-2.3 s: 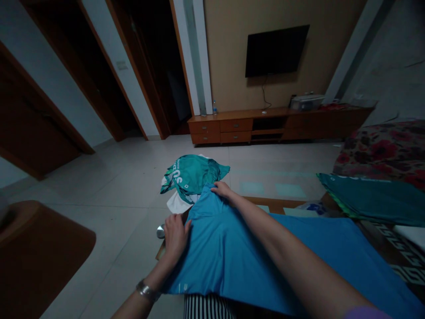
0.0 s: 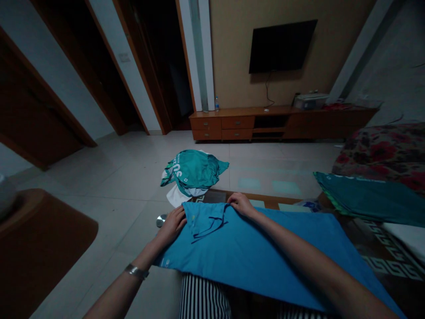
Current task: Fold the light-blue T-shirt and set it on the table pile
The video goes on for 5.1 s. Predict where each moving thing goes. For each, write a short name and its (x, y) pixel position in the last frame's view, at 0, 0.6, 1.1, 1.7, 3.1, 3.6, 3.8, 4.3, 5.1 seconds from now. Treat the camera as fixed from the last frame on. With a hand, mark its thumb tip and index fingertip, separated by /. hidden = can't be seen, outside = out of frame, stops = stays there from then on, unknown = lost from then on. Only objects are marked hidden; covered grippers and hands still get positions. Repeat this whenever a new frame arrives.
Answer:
left hand: (187, 219)/(190, 212) (185, 206)/(189, 209) (186, 212)/(191, 210) (195, 233)/(193, 226) (188, 209)/(185, 204) (183, 208)/(183, 202) (194, 211)/(195, 205) (199, 235)/(206, 231) (198, 236)/(202, 235)
right hand: (232, 204)/(228, 204) (227, 205)/(224, 204) (215, 216)/(214, 214) (233, 219)/(230, 220) (228, 206)/(223, 204) (234, 203)/(227, 205) (236, 204)/(228, 204) (233, 210)/(227, 209) (226, 220)/(225, 219)

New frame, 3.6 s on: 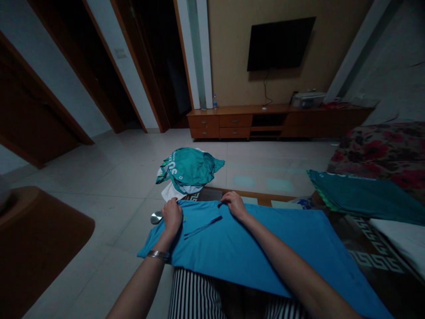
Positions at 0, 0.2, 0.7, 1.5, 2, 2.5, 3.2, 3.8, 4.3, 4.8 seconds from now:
light-blue T-shirt: (252, 245) (252, 244) (251, 244) (251, 243) (250, 244) (251, 243) (239, 241) (236, 239) (237, 238) (246, 234)
left hand: (176, 205)/(177, 200) (187, 208)/(188, 203) (191, 231)/(199, 227) (190, 232)/(195, 231) (189, 233)/(194, 232) (192, 233)/(194, 233) (200, 212)/(196, 200) (199, 212)/(195, 199) (257, 199)/(253, 193) (318, 213)/(315, 206)
right hand: (227, 200)/(220, 202) (229, 201)/(221, 201) (226, 207)/(220, 206) (218, 217)/(217, 216) (223, 219)/(221, 213) (223, 218)/(217, 217) (224, 212)/(224, 200) (316, 216)/(313, 207) (370, 279)/(381, 274) (368, 282)/(371, 281)

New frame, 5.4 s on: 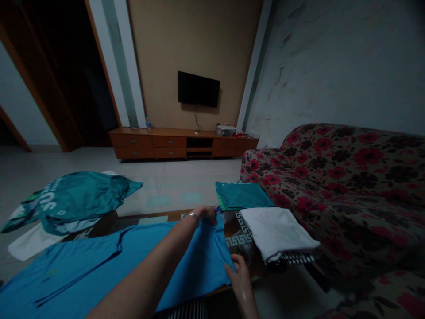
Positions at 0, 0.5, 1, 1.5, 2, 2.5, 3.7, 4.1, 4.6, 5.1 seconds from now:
light-blue T-shirt: (139, 268) (146, 268) (149, 267) (149, 267) (151, 264) (152, 263) (151, 265) (152, 269) stops
right hand: (226, 263)/(229, 258) (236, 271)/(237, 259) (240, 278)/(240, 265) (241, 278)/(239, 265) (242, 277)/(240, 265) (242, 277)/(240, 265) (246, 277)/(252, 272) (249, 282)/(250, 277) stops

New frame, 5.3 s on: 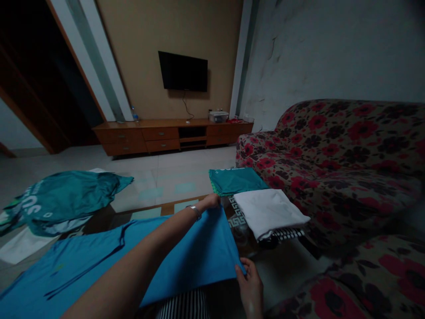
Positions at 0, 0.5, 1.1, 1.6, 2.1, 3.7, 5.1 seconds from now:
light-blue T-shirt: (143, 260) (144, 258) (148, 257) (148, 266) (122, 277) (32, 318) (50, 317)
left hand: (217, 208)/(219, 205) (218, 214)/(219, 210) (220, 207)/(217, 205) (220, 207)/(222, 205) (194, 193)/(199, 195) (25, 265)/(46, 250) outside
right hand: (238, 264)/(240, 261) (242, 265)/(245, 262) (240, 262)/(238, 262) (238, 268)/(242, 265) (192, 273)/(206, 247) outside outside

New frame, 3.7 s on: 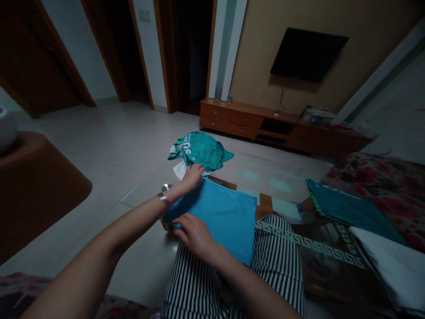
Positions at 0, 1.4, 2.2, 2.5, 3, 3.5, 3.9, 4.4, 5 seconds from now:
light-blue T-shirt: (216, 217) (218, 221) (282, 254) (262, 255) (250, 229) (249, 217) (259, 215) (260, 220) (258, 220)
left hand: (205, 182)/(210, 178) (170, 224)/(181, 223) (205, 200)/(204, 187) (220, 199)/(219, 191) (226, 192)/(224, 188) (233, 176)/(232, 171) (231, 203)/(230, 199) (236, 218)/(232, 212) (238, 217)/(235, 208)
right hand: (176, 232)/(172, 224) (257, 263)/(251, 262) (384, 232)/(354, 219) (317, 215)/(311, 218) (282, 201)/(282, 207) (285, 189)/(284, 189) (300, 230)/(294, 226) (281, 242)/(270, 234) (280, 239)/(270, 230)

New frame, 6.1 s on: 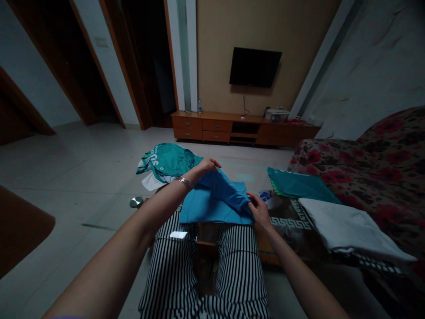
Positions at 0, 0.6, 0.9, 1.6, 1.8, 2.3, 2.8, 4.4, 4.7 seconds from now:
left hand: (216, 171)/(220, 168) (223, 164)/(221, 166) (202, 194)/(204, 193) (185, 198)/(186, 197) (195, 188)/(191, 189) (193, 185)/(194, 181) (197, 172)/(195, 176) (194, 180)/(196, 177) (194, 180)/(195, 178)
right hand: (249, 203)/(245, 194) (246, 205)/(241, 199) (241, 224)/(234, 218) (244, 230)/(237, 225) (244, 222)/(238, 218) (221, 187)/(218, 185) (209, 181)/(209, 181) (241, 181)/(242, 180) (240, 184)/(241, 179)

